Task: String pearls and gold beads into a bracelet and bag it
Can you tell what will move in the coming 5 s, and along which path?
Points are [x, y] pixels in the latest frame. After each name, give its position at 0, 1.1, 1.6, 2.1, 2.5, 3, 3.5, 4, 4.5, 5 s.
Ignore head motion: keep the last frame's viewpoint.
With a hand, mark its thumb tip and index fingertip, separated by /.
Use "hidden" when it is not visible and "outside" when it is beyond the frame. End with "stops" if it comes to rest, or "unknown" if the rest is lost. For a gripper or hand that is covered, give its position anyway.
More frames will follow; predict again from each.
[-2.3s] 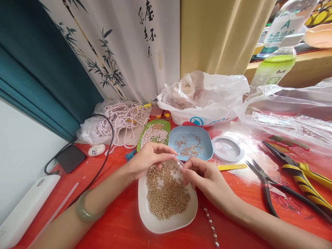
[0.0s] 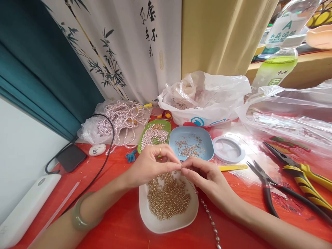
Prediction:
pale pink pearl: hidden hidden hidden hidden hidden hidden hidden hidden [165, 144] [176, 154]
left hand: [182, 165]/[182, 168] [170, 167]/[171, 171] [168, 169]/[169, 173] [174, 165]/[175, 168] [178, 158]/[177, 157] [179, 160]/[178, 158] [180, 163]/[179, 161] [155, 142]/[156, 143] [164, 144]/[165, 144] [176, 156]/[176, 153]
right hand: [182, 169]/[180, 175] [185, 163]/[184, 172] [183, 163]/[183, 171] [185, 164]/[185, 172] [188, 172]/[189, 179] [187, 173]/[187, 180] [184, 173]/[185, 180] [183, 164]/[182, 175] [183, 162]/[183, 174] [181, 165]/[183, 176]

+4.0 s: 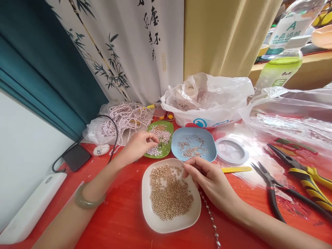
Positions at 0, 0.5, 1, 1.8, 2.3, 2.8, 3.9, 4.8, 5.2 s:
pale pink pearl: hidden [168, 145] [179, 155] [179, 158] [183, 162] hidden hidden hidden hidden
left hand: [157, 143]/[159, 144] [167, 145]/[168, 145] [179, 157]/[178, 154] [179, 159]/[180, 157] [172, 159]/[175, 159] [175, 173]/[179, 177] [178, 174]/[180, 175] [178, 159]/[179, 156] [178, 159]/[179, 156]
right hand: [185, 164]/[184, 176] [186, 163]/[186, 175] [183, 165]/[185, 177] [184, 167]/[186, 178] [185, 163]/[185, 174] [185, 164]/[183, 168] [188, 162]/[184, 164] [184, 172]/[184, 178] [186, 174]/[185, 179]

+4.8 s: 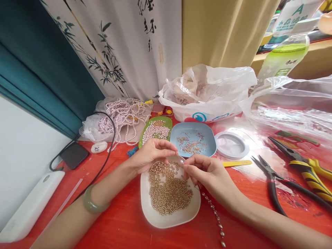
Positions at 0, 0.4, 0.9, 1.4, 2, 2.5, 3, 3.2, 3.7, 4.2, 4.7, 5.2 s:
pearl and gold bead strand: [207, 199] [207, 199] [207, 199] [203, 196] [201, 190] [204, 191] [208, 194] [210, 195] [211, 196] stops
pale pink pearl: hidden hidden hidden hidden hidden hidden [177, 148] [176, 148] [176, 148] [177, 151] [178, 154] [182, 157]
left hand: [177, 155]/[177, 151] [177, 154]/[178, 151] [178, 157]/[178, 151] [179, 173]/[184, 178] [172, 160]/[176, 162] [157, 143]/[160, 144] [176, 148]/[177, 146] [176, 149]/[176, 145] [175, 148]/[176, 144] [178, 151]/[175, 148] [180, 155]/[176, 151] [182, 157]/[182, 158]
right hand: [184, 167]/[184, 173] [186, 169]/[185, 174] [183, 165]/[183, 172] [187, 155]/[185, 160] [188, 154]/[186, 149] [187, 155]/[185, 152] [187, 157]/[180, 154] [184, 161]/[176, 161] [183, 161]/[179, 167] [183, 161]/[185, 172] [184, 164]/[185, 175] [184, 161]/[178, 164]

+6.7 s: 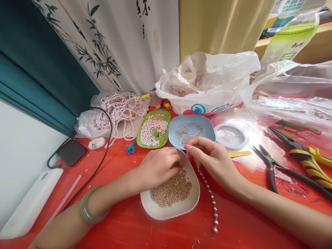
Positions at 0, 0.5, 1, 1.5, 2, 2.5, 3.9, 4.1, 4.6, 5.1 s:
left hand: [180, 167]/[182, 170] [183, 154]/[181, 153] [179, 146]/[178, 144] [180, 149]/[178, 146] [170, 146]/[171, 147] [154, 136]/[158, 137] [176, 147]/[175, 143] [176, 147]/[174, 143] [176, 149]/[174, 144] [177, 156]/[179, 154]
right hand: [187, 146]/[187, 153] [189, 149]/[190, 157] [188, 159]/[190, 167] [187, 158]/[189, 166] [184, 150]/[184, 160] [183, 151]/[179, 156] [185, 159]/[187, 169] [186, 158]/[187, 169] [187, 159]/[187, 169] [184, 151]/[182, 160]

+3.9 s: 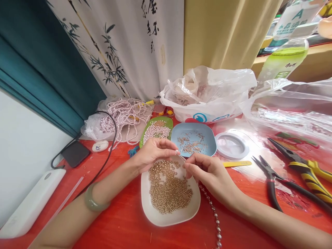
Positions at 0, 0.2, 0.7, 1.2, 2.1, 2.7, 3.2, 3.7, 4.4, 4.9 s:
left hand: [178, 154]/[177, 150] [178, 153]/[176, 150] [178, 155]/[176, 150] [178, 162]/[180, 161] [179, 170]/[184, 174] [181, 173]/[183, 174] [176, 148]/[176, 147] [176, 150]/[177, 148] [179, 153]/[178, 151] [176, 157]/[177, 156]
right hand: [187, 166]/[188, 176] [187, 165]/[188, 175] [188, 166]/[188, 176] [186, 158]/[184, 167] [188, 157]/[187, 165] [186, 159]/[184, 167] [185, 161]/[186, 171] [186, 164]/[186, 172] [187, 166]/[187, 173] [186, 158]/[186, 167]

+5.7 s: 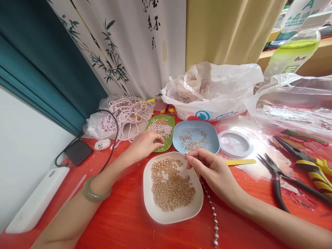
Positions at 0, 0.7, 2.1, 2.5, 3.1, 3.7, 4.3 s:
pale pink pearl: [163, 144] [171, 141] [180, 151] [183, 158] hidden hidden hidden
left hand: [163, 144]/[164, 145] [170, 141]/[170, 141] [181, 152]/[179, 150] [182, 158]/[181, 154] [187, 174]/[190, 181] [186, 172]/[187, 175] [183, 163]/[182, 161]
right hand: [188, 157]/[188, 166] [188, 158]/[187, 166] [192, 166]/[190, 174] [186, 159]/[186, 170] [191, 155]/[190, 165] [191, 156]/[189, 164] [191, 158]/[192, 169]

